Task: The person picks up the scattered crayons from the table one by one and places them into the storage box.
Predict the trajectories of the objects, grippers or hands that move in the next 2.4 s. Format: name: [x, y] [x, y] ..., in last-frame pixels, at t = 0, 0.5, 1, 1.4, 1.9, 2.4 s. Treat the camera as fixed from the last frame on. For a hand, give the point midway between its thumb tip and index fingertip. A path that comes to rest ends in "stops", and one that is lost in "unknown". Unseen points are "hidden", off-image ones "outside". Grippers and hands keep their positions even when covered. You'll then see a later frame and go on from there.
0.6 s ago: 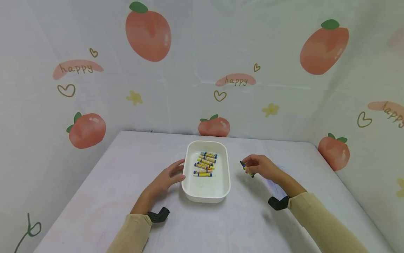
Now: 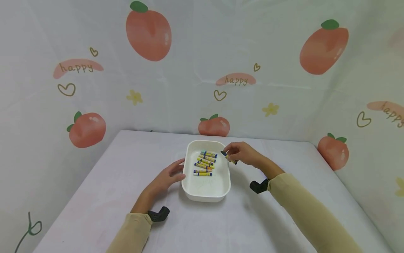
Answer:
dark crayon with yellow wrapper: [229, 157] [215, 156] [205, 157] [199, 166] stops
right hand: [224, 156] [209, 155] [199, 156] [197, 157] [199, 156] [202, 154]

